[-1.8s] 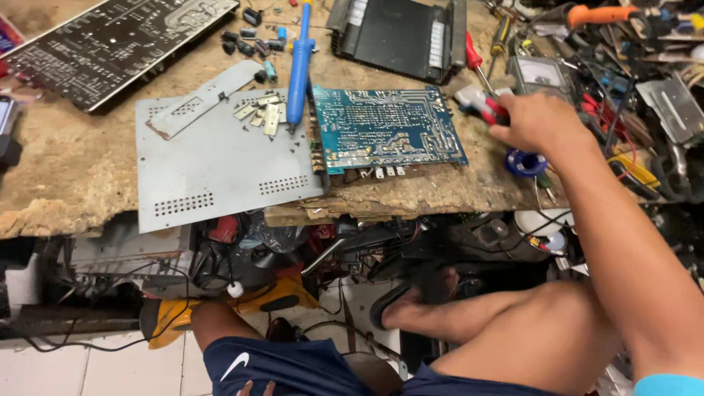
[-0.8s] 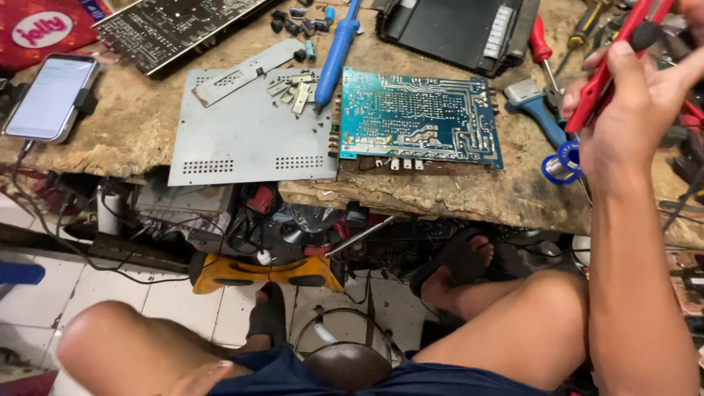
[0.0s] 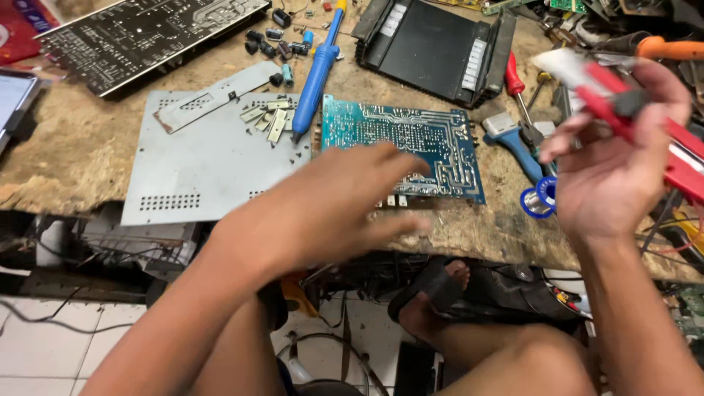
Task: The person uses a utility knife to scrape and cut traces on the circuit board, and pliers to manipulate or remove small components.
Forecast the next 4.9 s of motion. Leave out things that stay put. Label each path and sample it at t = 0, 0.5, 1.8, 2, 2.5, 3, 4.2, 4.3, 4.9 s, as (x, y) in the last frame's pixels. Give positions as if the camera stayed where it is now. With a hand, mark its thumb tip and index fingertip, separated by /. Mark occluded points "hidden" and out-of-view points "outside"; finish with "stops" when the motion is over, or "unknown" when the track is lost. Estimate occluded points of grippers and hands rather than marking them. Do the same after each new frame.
red utility knife: (644, 123) (517, 178) (483, 189) (480, 189) (485, 186) (485, 186) (490, 184) (489, 187) (493, 182)
left hand: (422, 230)/(423, 172) (322, 173)/(294, 135) (335, 191)/(308, 132) (337, 191)/(308, 131) (338, 190)/(308, 129) (339, 190)/(309, 129) (339, 194)/(317, 127) stops
right hand: (640, 105)/(628, 83) (473, 170)/(475, 170) (446, 183)/(458, 182) (445, 183)/(457, 182) (450, 179)/(467, 181) (451, 179)/(466, 181) (448, 176)/(459, 177) (444, 178)/(456, 181) (452, 172)/(470, 179)

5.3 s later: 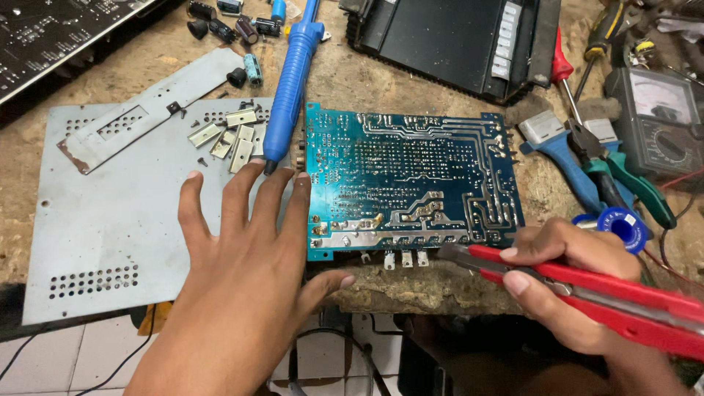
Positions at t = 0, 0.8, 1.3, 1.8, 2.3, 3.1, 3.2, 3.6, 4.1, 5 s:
left hand: (349, 277)/(299, 184) (349, 277)/(299, 185) (348, 280)/(301, 185) (349, 281)/(303, 185) (349, 282)/(299, 187) (345, 284)/(300, 183) stops

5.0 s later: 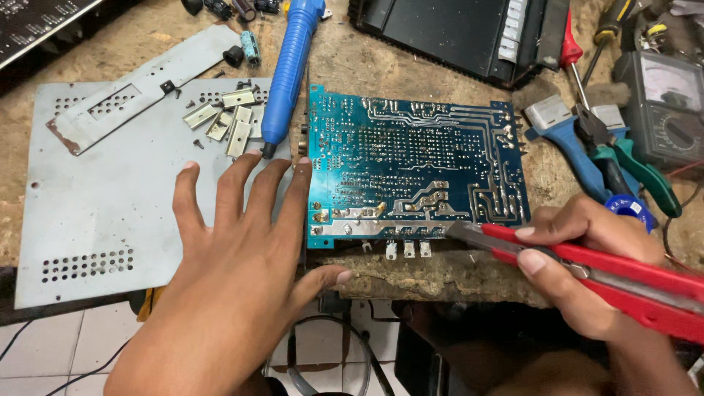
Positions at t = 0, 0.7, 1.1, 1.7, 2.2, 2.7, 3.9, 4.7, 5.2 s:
red utility knife: (594, 275) (597, 281) (590, 280) (587, 283) (583, 278) (582, 269) (574, 269) (586, 269) (580, 275)

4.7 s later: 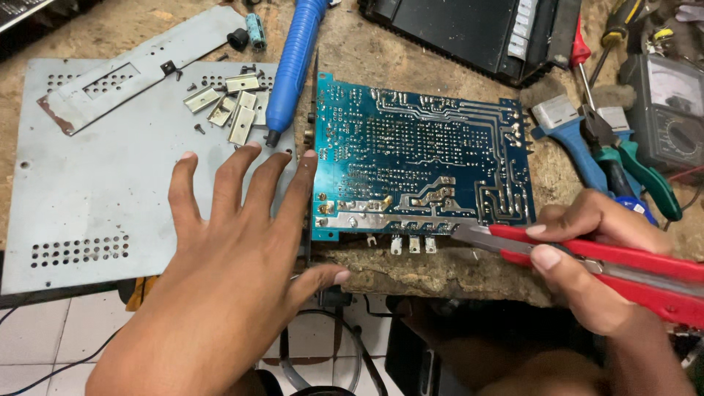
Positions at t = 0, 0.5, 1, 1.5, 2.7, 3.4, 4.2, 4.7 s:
red utility knife: (601, 268) (594, 275) (590, 269) (596, 268) (595, 270) (588, 271) (585, 276) (587, 277)
right hand: (532, 242)/(548, 247) (521, 247)/(539, 247) (526, 244)/(544, 248) (532, 243)/(545, 246) (528, 242)/(545, 246) (513, 247)/(539, 251) stops

